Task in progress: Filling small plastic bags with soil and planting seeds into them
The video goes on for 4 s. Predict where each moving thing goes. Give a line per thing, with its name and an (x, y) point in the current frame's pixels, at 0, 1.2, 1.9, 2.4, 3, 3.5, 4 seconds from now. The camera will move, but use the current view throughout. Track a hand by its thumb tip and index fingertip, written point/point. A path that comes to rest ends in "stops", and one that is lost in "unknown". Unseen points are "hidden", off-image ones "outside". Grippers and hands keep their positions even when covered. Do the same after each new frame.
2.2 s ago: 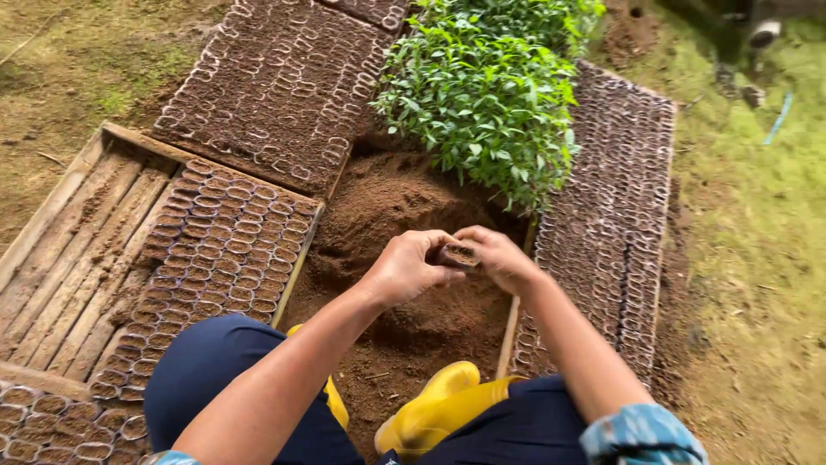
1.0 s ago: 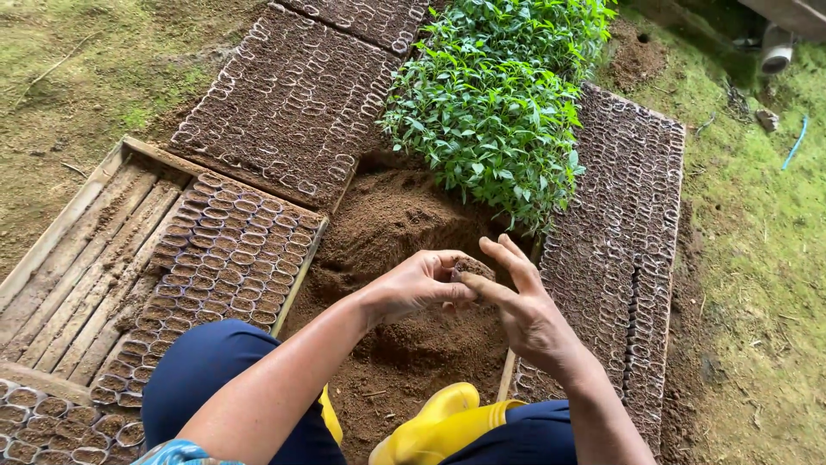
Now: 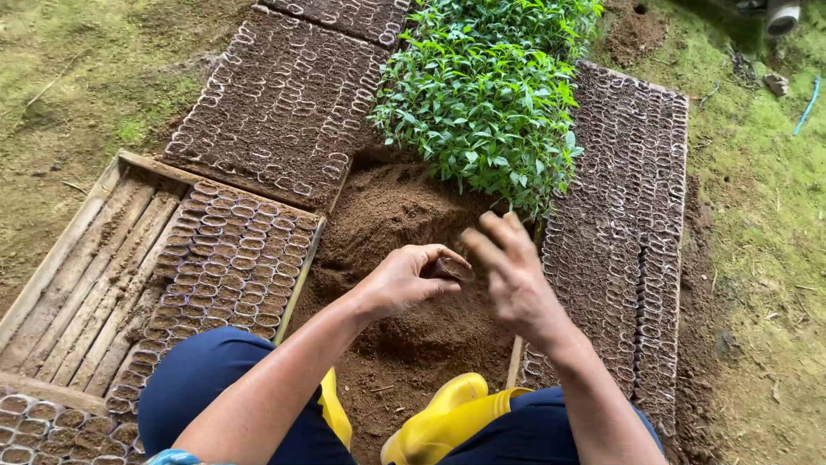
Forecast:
small soil-filled plastic bag: (448, 270) (464, 285) (456, 281) (444, 277) (177, 205) (130, 289) (159, 279)
left hand: (460, 290)/(464, 268) (465, 296)/(474, 287) (468, 303)/(474, 284) (470, 299)/(473, 285) (200, 222)/(198, 200) (133, 291)/(128, 283) (164, 286)/(161, 278)
right hand: (502, 276)/(469, 235) (501, 294)/(458, 260) (498, 295)/(460, 251) (484, 296)/(442, 264) unknown

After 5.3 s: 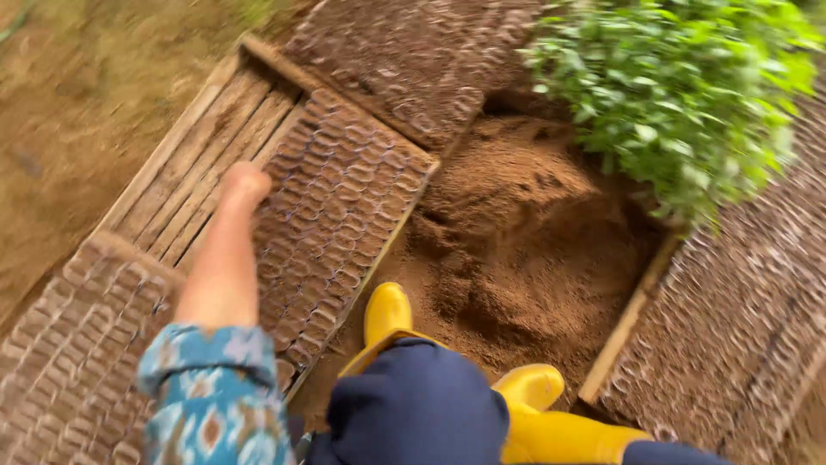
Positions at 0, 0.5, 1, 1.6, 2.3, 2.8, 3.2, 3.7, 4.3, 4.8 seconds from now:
small clear plastic bag: hidden hidden hidden hidden hidden hidden outside outside outside (628, 323)

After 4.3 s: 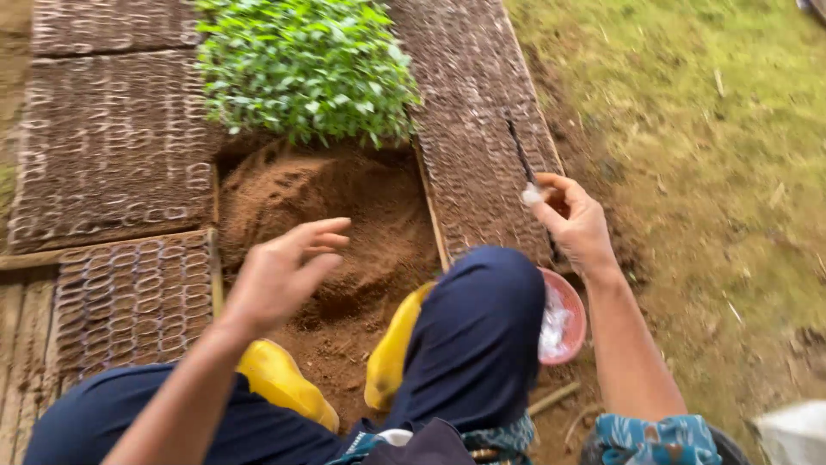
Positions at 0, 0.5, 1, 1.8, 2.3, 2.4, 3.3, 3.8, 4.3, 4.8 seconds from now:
small clear plastic bag: (533, 195) (336, 224) (328, 222) (333, 222) (334, 218) (335, 219) (333, 229) (336, 228) (333, 232) (335, 223)
left hand: (336, 260)/(346, 218) (332, 218)/(339, 229) (321, 233)/(321, 233) (329, 229)/(333, 236) (328, 222)/(326, 221) (327, 222)/(328, 225) (336, 226)/(337, 233) (334, 225)/(335, 231) (323, 222)/(317, 220) (337, 233)/(328, 232)
right hand: (529, 205)/(538, 179) (346, 228)/(323, 201) (334, 201)/(323, 174) (336, 212)/(337, 212) (334, 206)/(338, 224) (338, 197)/(335, 213) (331, 227)/(335, 229) (327, 224)/(333, 233) (336, 242)/(338, 245) (333, 219)/(338, 232)

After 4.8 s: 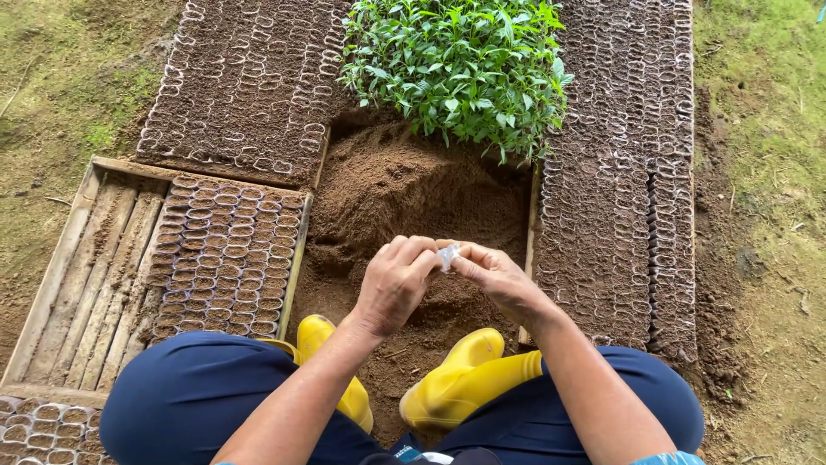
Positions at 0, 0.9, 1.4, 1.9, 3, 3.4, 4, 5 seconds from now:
small clear plastic bag: (447, 257) (451, 264) (452, 252) (444, 245) (448, 268) (447, 291) (470, 263) (435, 240)
left hand: (442, 266)/(435, 263) (441, 270)/(432, 267) (447, 276)/(443, 254) (433, 256)/(422, 257) (438, 284)/(453, 250) (438, 300)/(434, 288) (450, 255)/(459, 259) (429, 247)/(431, 252)
right hand: (448, 256)/(447, 269) (450, 286)/(444, 275) (455, 255)/(451, 269) (495, 232)/(479, 238) (466, 274)/(467, 270) (462, 285)/(459, 282) (475, 252)/(468, 246) (459, 273)/(458, 261)

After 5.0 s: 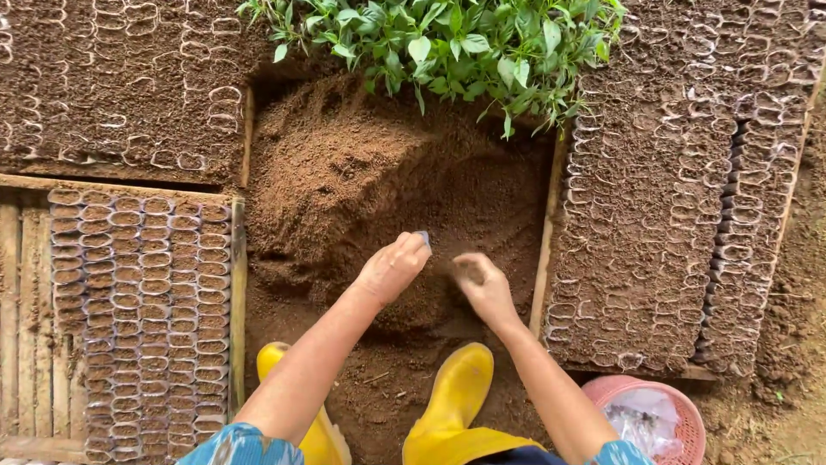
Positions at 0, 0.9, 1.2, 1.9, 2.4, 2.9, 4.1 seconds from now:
small clear plastic bag: (422, 239) (424, 244) (420, 241) (413, 242) (405, 241) (408, 244) (419, 261)
left hand: (413, 250)/(417, 255) (417, 255)/(418, 258) (407, 251)/(411, 256) (407, 256)/(406, 256) (407, 255)/(404, 260) (406, 257)/(406, 258) (464, 290)/(452, 235)
right hand: (455, 275)/(454, 260) (417, 247)/(421, 227) (455, 182)/(460, 157) (451, 251)/(450, 239) (435, 240)/(417, 222) (421, 255)/(416, 246) (458, 254)/(449, 245)

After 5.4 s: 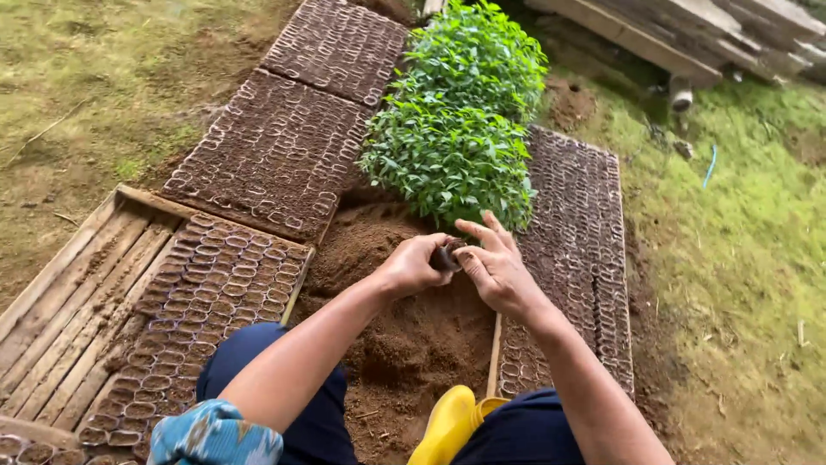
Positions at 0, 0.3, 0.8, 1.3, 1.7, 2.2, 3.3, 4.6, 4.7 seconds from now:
small clear plastic bag: (448, 256) (439, 262) (478, 248) (473, 260) (464, 262) (449, 264) (451, 269) (430, 261) (436, 264)
left hand: (455, 278)/(463, 248) (450, 288)/(459, 264) (459, 244)/(480, 244) (472, 281)/(483, 251) (471, 291)/(476, 256) (465, 290)/(464, 274) (467, 291)/(463, 277) (442, 277)/(439, 253) (447, 281)/(444, 257)
right hand: (459, 255)/(452, 254) (441, 272)/(443, 270) (487, 257)/(476, 251) (505, 269)/(480, 244) (497, 281)/(467, 258) (486, 296)/(446, 267) (493, 292)/(450, 267) (427, 305)/(423, 305) (443, 275)/(437, 277)

